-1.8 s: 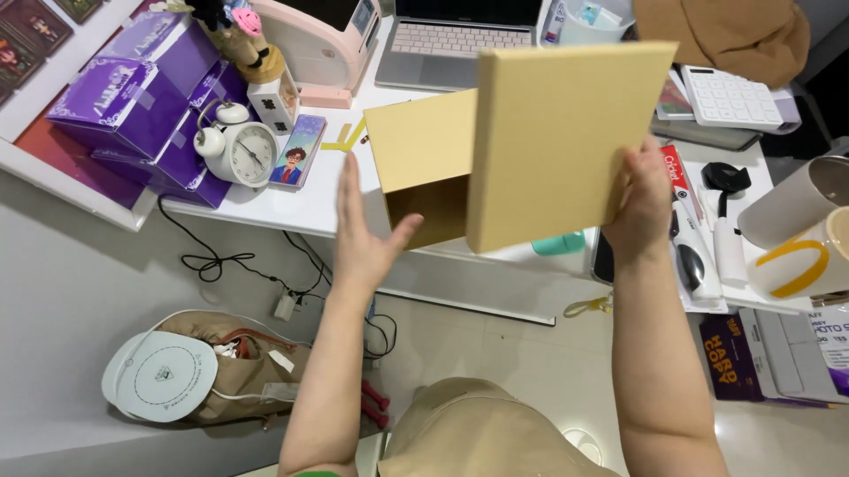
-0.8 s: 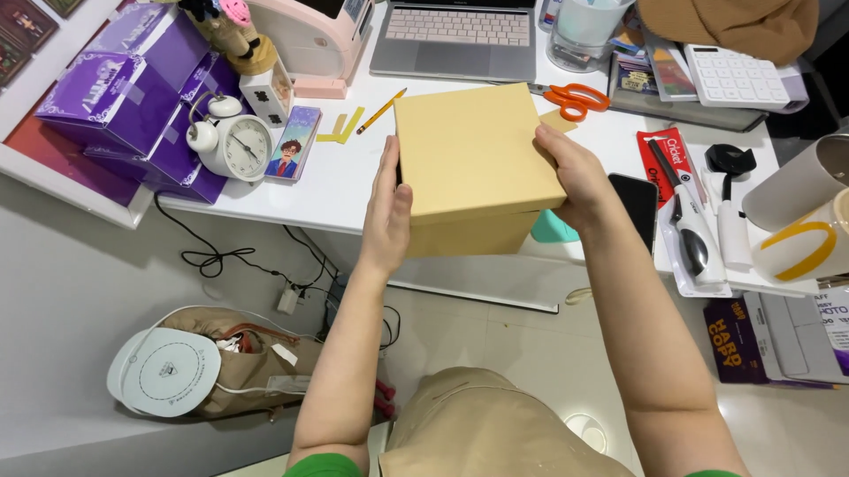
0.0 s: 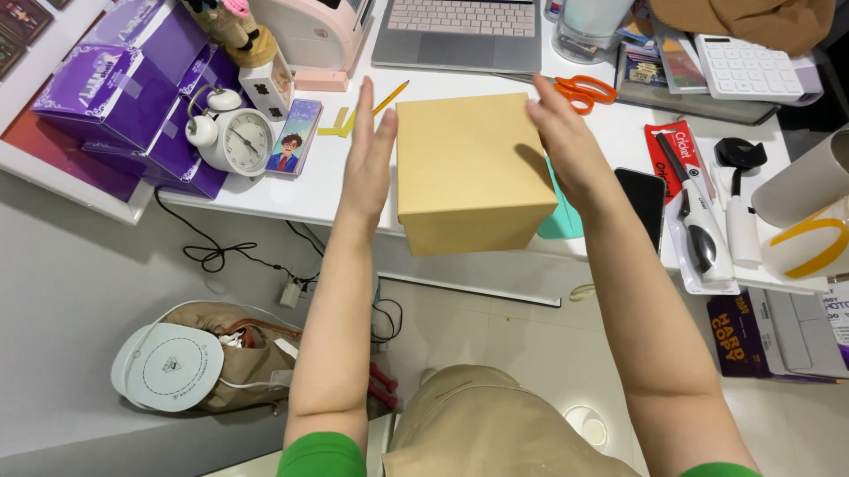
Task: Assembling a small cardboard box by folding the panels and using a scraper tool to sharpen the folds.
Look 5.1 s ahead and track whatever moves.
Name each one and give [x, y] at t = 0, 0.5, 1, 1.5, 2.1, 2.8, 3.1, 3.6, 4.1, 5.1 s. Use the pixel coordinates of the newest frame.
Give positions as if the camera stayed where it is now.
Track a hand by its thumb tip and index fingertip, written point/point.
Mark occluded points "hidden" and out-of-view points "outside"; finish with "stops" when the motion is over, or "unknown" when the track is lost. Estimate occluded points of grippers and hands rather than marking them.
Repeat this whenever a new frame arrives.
tan cardboard box base: [471, 228] [471, 228] [438, 228] [465, 226] [462, 229] [471, 231] [470, 233] [494, 243] [562, 349] [680, 441]
tan cardboard box lid: [472, 156] [472, 156] [470, 158] [469, 159] [463, 160] [470, 161] [481, 174] [500, 216] [560, 420] outside
left hand: [389, 110]/[366, 79] [397, 126]/[372, 98] [418, 121]/[417, 102] [393, 123]/[409, 118] [405, 127]/[431, 116] [402, 129]/[423, 119] [385, 174]/[402, 158] [417, 225]/[452, 187] [487, 425]/[497, 270] [601, 448]/[692, 326]
right hand: [531, 105]/[536, 78] [515, 132]/[541, 81] [427, 222]/[429, 180] [527, 223]/[561, 178] [542, 228]/[528, 195] [532, 228]/[551, 182] [512, 296]/[562, 243] [588, 271]/[558, 228] [592, 447]/[641, 314] outside

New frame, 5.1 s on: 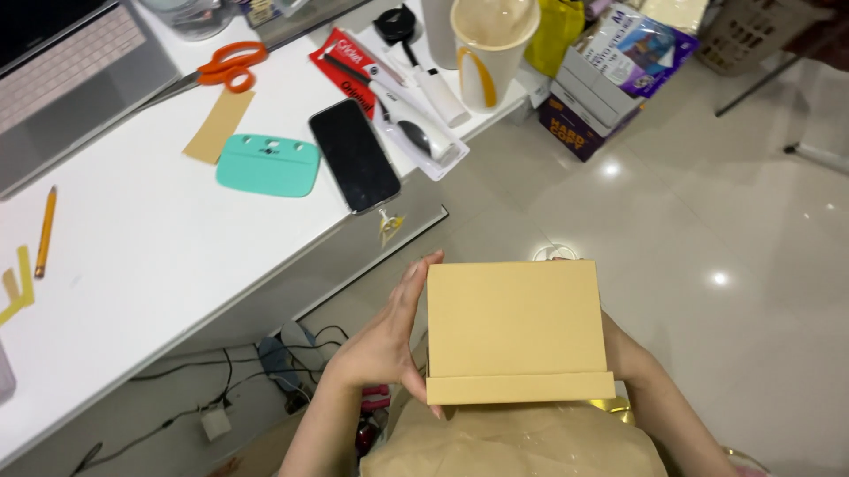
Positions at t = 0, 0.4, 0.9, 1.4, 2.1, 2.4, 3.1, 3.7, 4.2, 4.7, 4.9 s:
tan cardboard box base: [516, 321] [532, 329] [538, 310] [542, 335] [542, 338] [547, 341] [554, 351] [561, 356] stops
tan cardboard box lid: [520, 387] [528, 396] [524, 376] [523, 405] [522, 407] [526, 411] [532, 421] [541, 425] stops
left hand: [439, 414]/[419, 264] [447, 400]/[444, 258] [450, 373]/[448, 239] [448, 389]/[469, 251] [448, 382]/[475, 254] [449, 387]/[477, 261] [456, 396]/[484, 264] [462, 401]/[494, 267] stops
right hand: [581, 438]/[576, 317] [615, 408]/[623, 255] [672, 416]/[654, 273] [635, 385]/[630, 306] [627, 392]/[629, 312] [631, 390]/[617, 310] [630, 380]/[615, 315] [646, 385]/[622, 321] [619, 373]/[593, 307] [592, 359]/[566, 292] [614, 354]/[577, 295]

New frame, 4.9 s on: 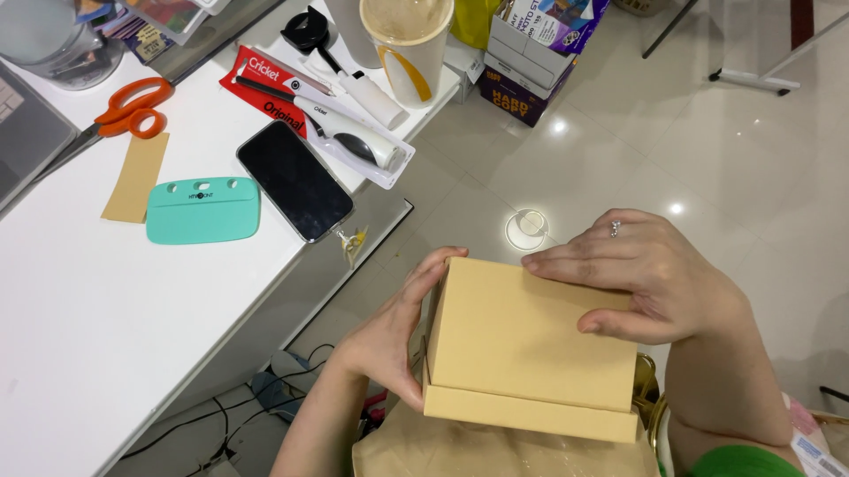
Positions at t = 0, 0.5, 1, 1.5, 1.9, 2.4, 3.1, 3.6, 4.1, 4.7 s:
tan cardboard box base: [531, 334] [535, 340] [532, 336] [537, 323] [510, 291] [500, 259] [473, 292] [476, 289] [501, 285] [514, 254]
tan cardboard box lid: [531, 413] [536, 420] [538, 414] [537, 398] [506, 360] [488, 322] [543, 297] [542, 295] [500, 249] [546, 237]
left hand: [449, 408]/[446, 263] [453, 414]/[446, 260] [456, 407]/[438, 257] [453, 393]/[433, 250] [431, 371]/[409, 227] [428, 333]/[418, 200] [430, 239]/[465, 216] [441, 226]/[472, 237] [450, 217]/[446, 239] [443, 216]/[427, 189]
right hand: [579, 323]/[533, 271] [542, 324]/[503, 267] [539, 306]/[492, 261] [537, 266]/[483, 222] [620, 233]/[587, 224] [578, 231]/[584, 221] [558, 228]/[557, 225] [527, 220]/[522, 214] [548, 219]/[532, 237] [591, 239]/[552, 241]

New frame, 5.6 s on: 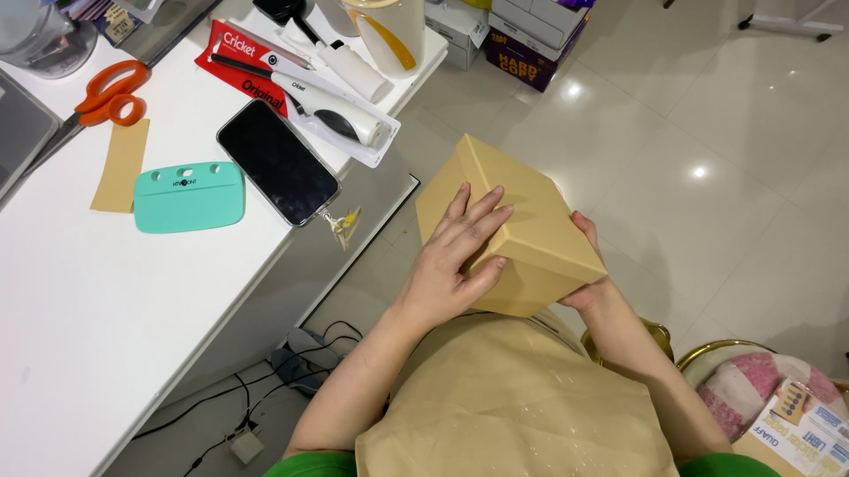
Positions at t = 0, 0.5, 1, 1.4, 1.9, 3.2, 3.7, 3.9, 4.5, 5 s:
tan cardboard box base: [504, 241] [500, 249] [490, 256] [483, 259] [497, 302] [470, 297] [470, 299] [471, 299] stops
tan cardboard box lid: [528, 212] [524, 216] [518, 219] [510, 222] [532, 237] [478, 221] [480, 225] stops
left hand: [506, 259]/[515, 210] [503, 257]/[513, 208] [525, 267]/[545, 230] [529, 278]/[545, 244] [439, 267]/[420, 134] [412, 258]/[431, 201] [412, 258]/[436, 202] [412, 259]/[437, 203] [415, 266]/[440, 207] [414, 267]/[439, 209]
right hand: [576, 210]/[535, 208] [598, 270]/[561, 256] [606, 289]/[572, 268] [597, 290]/[567, 266] [548, 207]/[526, 181] [567, 232]/[555, 212] [569, 255]/[564, 222] [572, 252]/[566, 224] [574, 259]/[565, 231] [575, 257]/[562, 231]

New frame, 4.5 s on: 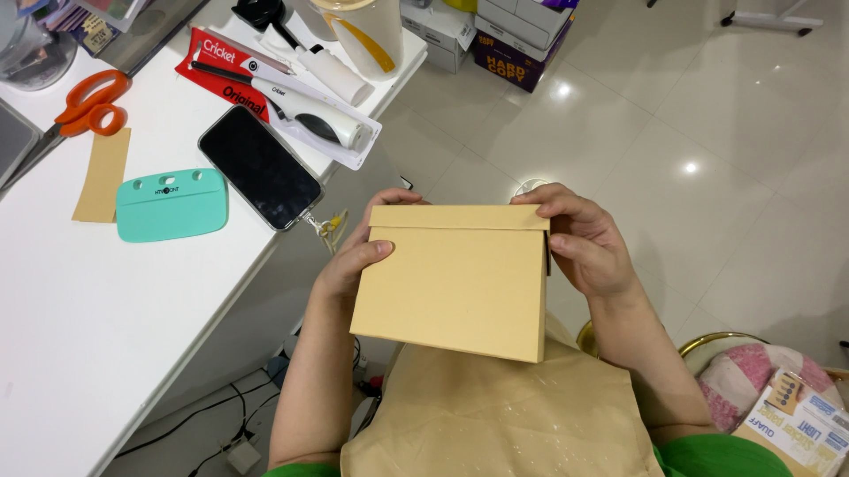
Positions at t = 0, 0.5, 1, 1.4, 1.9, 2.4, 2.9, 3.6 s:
tan cardboard box base: [451, 291] [450, 292] [452, 293] [455, 292] [475, 297] [477, 296] [478, 292] [480, 289]
left hand: [391, 253]/[418, 196] [390, 255]/[416, 198] [394, 253]/[419, 195] [395, 253]/[419, 196] [410, 267]/[423, 209] [409, 259]/[418, 220] [411, 255]/[419, 218] [414, 251]/[422, 214]
right hand: [551, 243]/[541, 216] [552, 241]/[538, 216] [556, 239]/[544, 219] [558, 231]/[544, 220] [567, 231]/[556, 220] stops

